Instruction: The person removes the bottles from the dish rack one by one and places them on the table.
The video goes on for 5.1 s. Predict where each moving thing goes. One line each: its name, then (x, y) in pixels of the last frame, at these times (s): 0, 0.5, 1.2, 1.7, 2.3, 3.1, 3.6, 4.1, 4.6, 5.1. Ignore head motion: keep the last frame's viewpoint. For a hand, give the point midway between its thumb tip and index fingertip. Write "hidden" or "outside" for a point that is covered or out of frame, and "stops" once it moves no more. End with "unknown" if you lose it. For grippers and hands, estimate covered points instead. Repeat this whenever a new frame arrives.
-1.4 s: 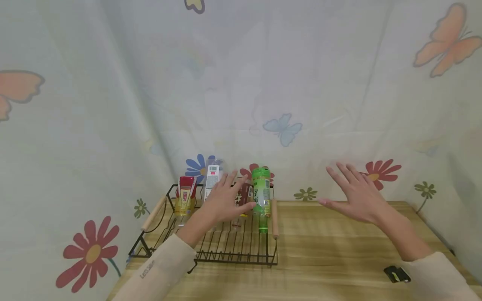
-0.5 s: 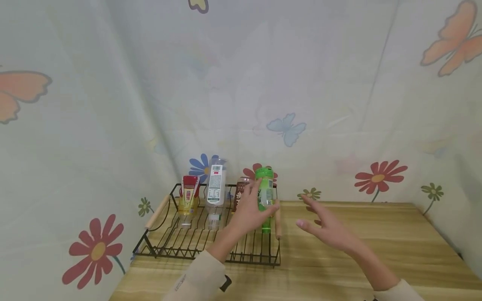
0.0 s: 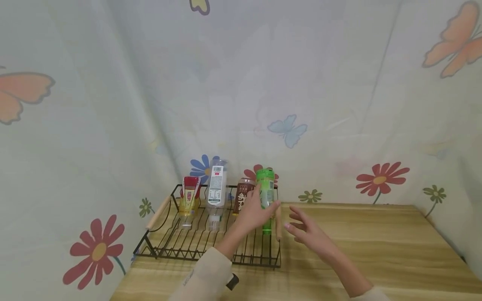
green plastic bottle: (267, 195) (267, 195) (267, 194) (267, 194) (267, 193) (267, 194) (275, 190) (293, 196) (298, 203) (299, 208)
left hand: (263, 190) (267, 189) (263, 193) (262, 193) (262, 197) (261, 196) (266, 193) (279, 198) (290, 203) (293, 208)
right hand: (282, 213) (276, 219) (274, 220) (273, 220) (273, 220) (273, 220) (290, 218) (317, 191) (298, 200) (296, 208)

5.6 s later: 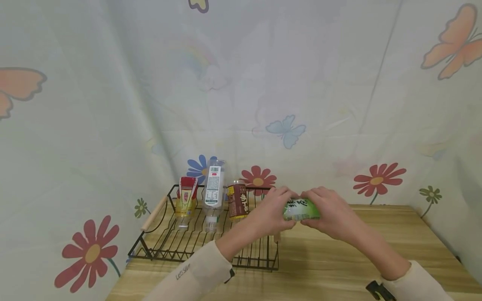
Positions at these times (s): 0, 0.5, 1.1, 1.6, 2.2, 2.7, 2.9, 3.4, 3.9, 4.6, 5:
green plastic bottle: (297, 209) (302, 210) (327, 197) (364, 185) (412, 182) (434, 190) (432, 198) (424, 210) (421, 215) stops
brown-labeled tea bottle: (238, 201) (238, 201) (238, 201) (238, 201) (242, 198) (244, 197) stops
left hand: (292, 209) (279, 205) (256, 197) (244, 190) (238, 190) (238, 192) (238, 194) (238, 198) (239, 203) stops
right hand: (295, 210) (303, 208) (327, 199) (357, 189) (399, 183) (418, 188) (417, 196) (416, 209) (414, 214) (409, 214) (408, 215)

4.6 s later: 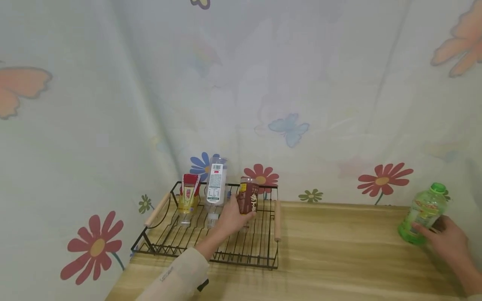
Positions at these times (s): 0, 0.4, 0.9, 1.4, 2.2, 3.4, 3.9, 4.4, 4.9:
brown-labeled tea bottle: (248, 199) (246, 199) (247, 195) (248, 193) (260, 199) (287, 216) (286, 219) stops
left hand: (243, 202) (242, 202) (242, 196) (243, 193) (255, 200) (278, 214) (278, 216) stops
right hand: (414, 215) (413, 217) (413, 219) (426, 218) (390, 206) (290, 213) (285, 217) stops

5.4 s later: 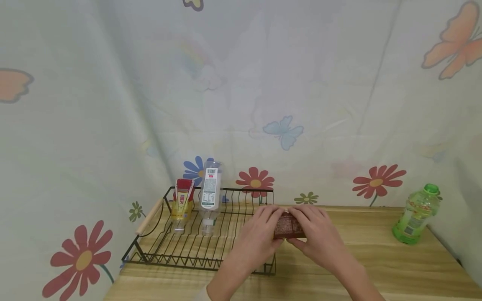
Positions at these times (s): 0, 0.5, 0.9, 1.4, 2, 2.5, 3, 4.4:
brown-labeled tea bottle: (287, 225) (288, 228) (290, 232) (296, 226) (335, 200) (364, 193) (380, 199) (381, 221)
left hand: (278, 223) (278, 223) (282, 228) (258, 213) (215, 181) (205, 182) (203, 189) (209, 196)
right hand: (282, 223) (283, 225) (283, 228) (294, 222) (325, 200) (355, 191) (370, 196) (374, 215)

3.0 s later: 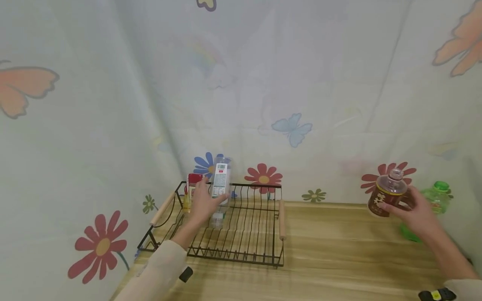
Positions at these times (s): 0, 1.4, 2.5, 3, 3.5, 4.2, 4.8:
brown-labeled tea bottle: (387, 195) (388, 216) stops
clear water bottle with white label: (221, 188) (221, 188) (221, 188) (221, 184) (234, 181) (279, 197) (299, 212)
left hand: (213, 184) (218, 191) (217, 192) (220, 190) (227, 187) (261, 198) (281, 208)
right hand: (378, 193) (382, 213) (382, 216) (389, 212) (396, 199) (354, 193) (308, 206)

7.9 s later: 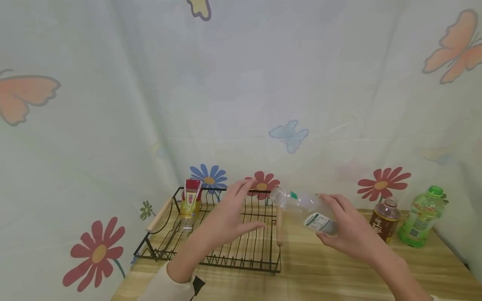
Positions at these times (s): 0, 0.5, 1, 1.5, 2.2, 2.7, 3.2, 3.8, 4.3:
clear water bottle with white label: (309, 211) (327, 195) (345, 193) (349, 199) (350, 208) (350, 212) stops
left hand: (255, 200) (226, 185) (198, 182) (184, 191) (183, 198) (184, 200) (185, 200) (186, 202) (186, 204)
right hand: (311, 214) (322, 206) (333, 202) (339, 199) (341, 210) (342, 215) stops

